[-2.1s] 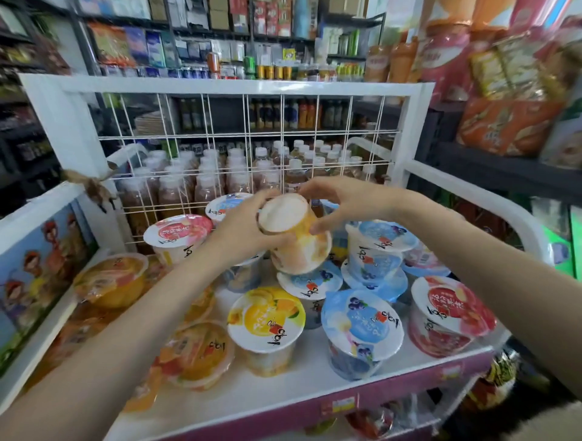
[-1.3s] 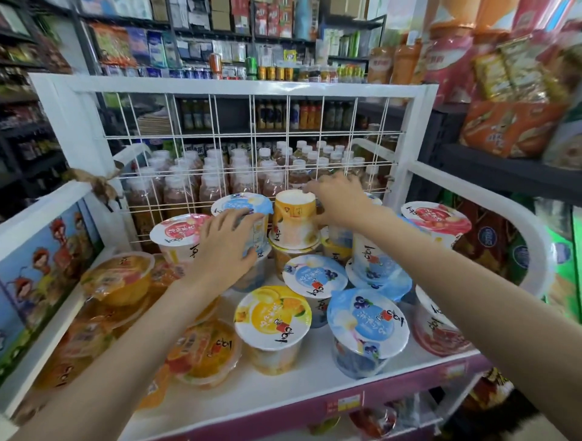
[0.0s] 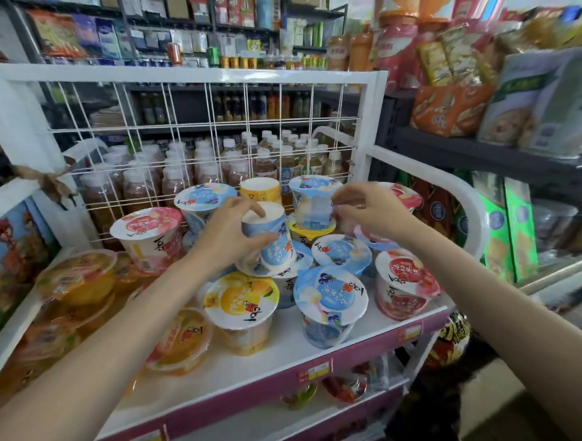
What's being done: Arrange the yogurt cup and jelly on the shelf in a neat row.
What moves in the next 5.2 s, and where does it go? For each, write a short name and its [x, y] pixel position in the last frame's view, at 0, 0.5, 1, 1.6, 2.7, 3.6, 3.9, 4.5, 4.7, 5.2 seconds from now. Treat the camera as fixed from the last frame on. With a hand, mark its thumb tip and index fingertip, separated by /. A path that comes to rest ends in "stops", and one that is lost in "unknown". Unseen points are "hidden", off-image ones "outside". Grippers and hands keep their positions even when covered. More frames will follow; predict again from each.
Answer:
pink yogurt cup: [400, 200] [386, 210] [375, 190] [377, 212] [353, 193] [354, 192] stops
left hand: [278, 233]/[266, 215] [310, 202]/[309, 194] [378, 224]/[355, 168] [339, 190]/[340, 170] [307, 205]/[324, 186] [312, 202]/[325, 184] [313, 202]/[325, 184] [314, 203]/[326, 184] [345, 216]/[358, 203] [360, 273]/[353, 249]
right hand: [336, 206]/[330, 200] [375, 219]/[368, 180] [380, 207]/[373, 163] [366, 242]/[380, 189] [359, 225]/[367, 208] [352, 224]/[369, 174] [352, 220]/[372, 168] [354, 209]/[366, 172] [378, 244]/[373, 210] [405, 302]/[382, 243]

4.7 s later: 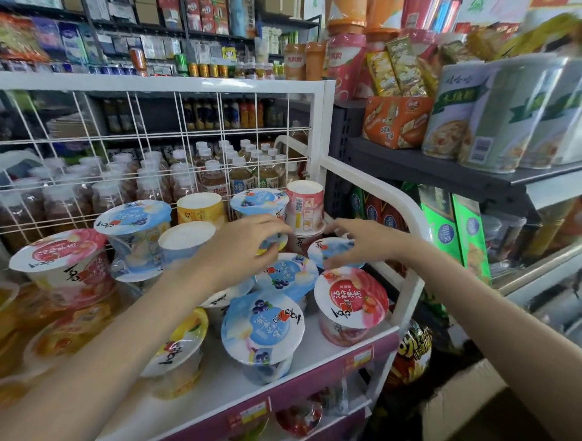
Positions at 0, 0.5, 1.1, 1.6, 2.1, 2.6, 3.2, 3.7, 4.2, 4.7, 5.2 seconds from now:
pink yogurt cup: [349, 305] [352, 303] [370, 303] [357, 286] [329, 265] [329, 272] stops
blue yogurt cup: [331, 253] [331, 253] [347, 260] [315, 217] [274, 253] [280, 205] [274, 257] stops
pink yogurt cup: [65, 266] [65, 266] [65, 266] [65, 266] [65, 266] [65, 266] [65, 266] [65, 266] [65, 266] [69, 269] [42, 253]
yellow yogurt cup: [175, 353] [175, 353] [175, 353] [175, 353] [175, 353] [175, 353] [175, 353] [175, 353] [162, 359] [168, 360] [168, 360]
left hand: [280, 236]/[296, 222] [297, 300]/[296, 270] [355, 278]/[350, 246] [334, 215]/[312, 164] [294, 252]/[270, 202] [246, 209]/[239, 182] [186, 279]/[182, 239] [146, 399]/[150, 305] outside/[105, 332] [86, 266]/[41, 222] [56, 240]/outside
right hand: [321, 264]/[320, 226] [346, 330]/[327, 263] [369, 336]/[356, 264] [352, 315]/[344, 255] [334, 264]/[316, 231] [277, 212]/[297, 168] [255, 281]/[261, 237] [183, 386]/[185, 326] [190, 376]/[110, 319] [123, 369]/[95, 287] [122, 277]/[122, 227]

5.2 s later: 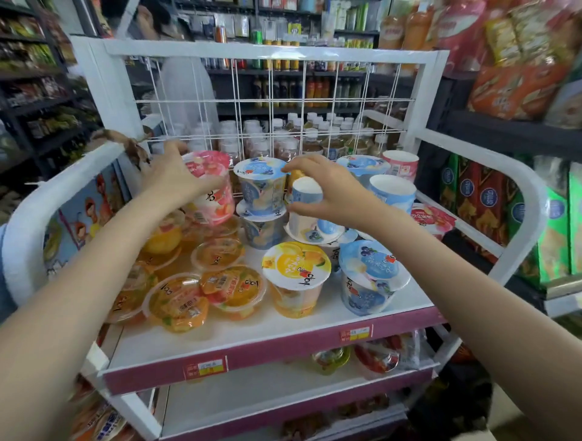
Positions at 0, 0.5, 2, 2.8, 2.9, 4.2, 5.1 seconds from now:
blue yogurt cup: [312, 211] [312, 211] [312, 211] [312, 211] [312, 211] [316, 202] [276, 202]
pink yogurt cup: [208, 186] [386, 167] [435, 197] stops
yellow yogurt cup: [296, 277] [296, 277] [296, 277] [296, 277] [296, 277] [207, 229] [195, 222]
left hand: [226, 175]/[184, 144] [398, 133]/[377, 152] [380, 225]/[389, 182] [323, 281]/[298, 222] [311, 267]/[289, 212] [232, 213]/[189, 183] [297, 206]/[265, 153]
right hand: [283, 204]/[279, 168] [385, 185]/[403, 152] [437, 225]/[447, 170] [348, 285]/[355, 234] [339, 256]/[350, 205] [305, 205]/[329, 153] [317, 198]/[323, 183]

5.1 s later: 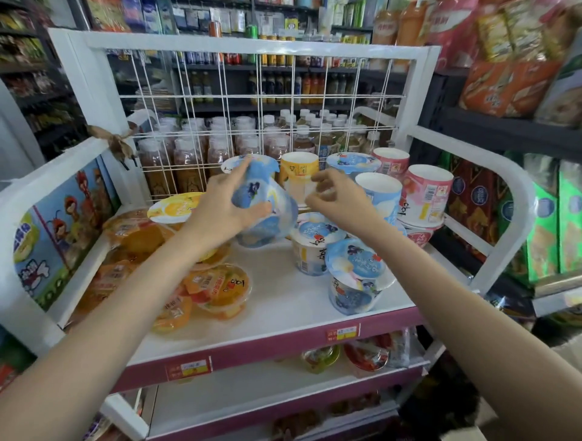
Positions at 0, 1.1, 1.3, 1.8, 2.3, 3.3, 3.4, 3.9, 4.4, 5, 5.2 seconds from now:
yellow yogurt cup: [299, 177] [299, 177] [299, 177] [299, 177] [297, 178] [290, 175] [291, 175] [294, 176] [291, 179] [292, 167] [309, 141]
yellow yogurt cup: [300, 211] [300, 211] [300, 211] [300, 211] [297, 218] [295, 220] [296, 220] [298, 220] [297, 222] [301, 212] [310, 194]
blue yogurt cup: [261, 200] [293, 182] [272, 183] [261, 211] stops
blue yogurt cup: [315, 242] [264, 246] [264, 252] stops
left hand: [281, 204]/[251, 150] [284, 220]/[254, 177] [272, 183]/[252, 162] [272, 229]/[268, 183] [265, 261]/[257, 192] [256, 264]/[260, 192] stops
right hand: [304, 197]/[311, 180] [290, 173]/[313, 142] [289, 174]/[288, 181] [301, 208]/[314, 180] [278, 206]/[324, 174] [271, 196]/[312, 174] [269, 198]/[311, 173] [272, 206]/[315, 174] [271, 206]/[310, 175] [273, 194]/[313, 168] [284, 174]/[327, 146]

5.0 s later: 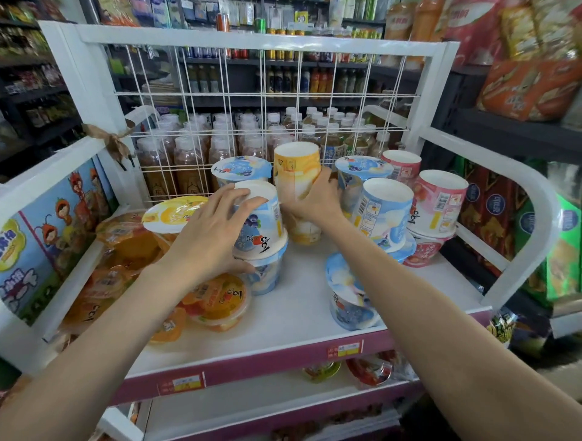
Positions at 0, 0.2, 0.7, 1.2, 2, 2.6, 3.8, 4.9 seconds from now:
yellow yogurt cup: [296, 171] [315, 144] [347, 102] [341, 134] [364, 93] [404, 90] [270, 210] [256, 211]
yellow yogurt cup: [303, 225] [313, 206] [333, 191] [331, 209] [351, 178] [387, 172] [267, 269] [274, 272]
blue yogurt cup: [257, 218] [257, 220] [255, 224] [271, 221] [301, 209] [313, 189] [315, 177] [315, 177]
blue yogurt cup: [262, 270] [262, 270] [259, 284] [262, 281] [303, 262] [312, 233] [315, 226] [315, 226]
blue yogurt cup: [355, 293] [355, 293] [355, 293] [355, 293] [355, 293] [355, 293] [355, 293] [324, 266]
left hand: [255, 273]/[261, 197] [257, 272]/[263, 195] [275, 269]/[223, 206] [285, 252]/[229, 192] [321, 243]/[271, 189] [329, 222]/[289, 178] [253, 255]/[248, 208] [268, 279]/[278, 271]
right hand: [276, 199]/[319, 172] [287, 178]/[333, 149] [301, 149]/[354, 115] [305, 177]/[348, 141] [329, 140]/[375, 109] [369, 132]/[420, 102] [244, 246]/[294, 210] [314, 284]/[328, 247]

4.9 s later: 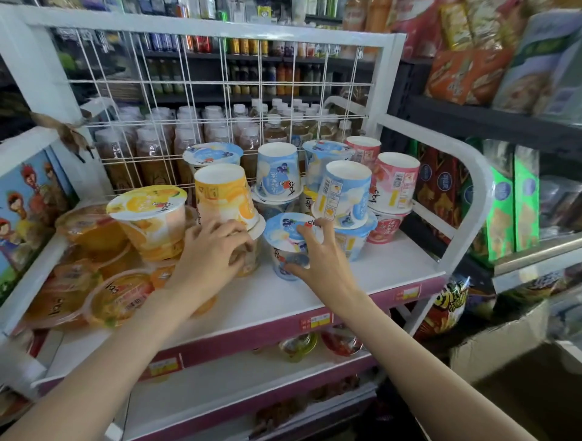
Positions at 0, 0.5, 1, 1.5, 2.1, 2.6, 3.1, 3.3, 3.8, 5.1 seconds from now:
yellow yogurt cup: [246, 255] [217, 244] [217, 244] [217, 244] [217, 244] [217, 244] [217, 244] [217, 244] [217, 244] [229, 255]
blue yogurt cup: [343, 194] [342, 193] [293, 203] [295, 197] [307, 194] [297, 195] [298, 199] [298, 199] [305, 201] [294, 198]
blue yogurt cup: [350, 237] [350, 237] [350, 237] [347, 226] [383, 247] stops
left hand: [240, 261]/[249, 252] [302, 245]/[287, 222] [297, 246]/[264, 190] [299, 238]/[262, 181] [329, 207]/[311, 169] [303, 232]/[303, 176] [270, 230]/[262, 187] [236, 252]/[232, 236] [219, 250]/[224, 238] [212, 253]/[197, 211]
right hand: [285, 262]/[296, 227] [325, 205]/[364, 179] [286, 223]/[308, 189] [327, 235]/[341, 204] [330, 192]/[338, 190] [338, 191]/[344, 188] [343, 241]/[340, 213] [306, 207]/[314, 161] [289, 220]/[307, 187] [191, 216]/[242, 177]

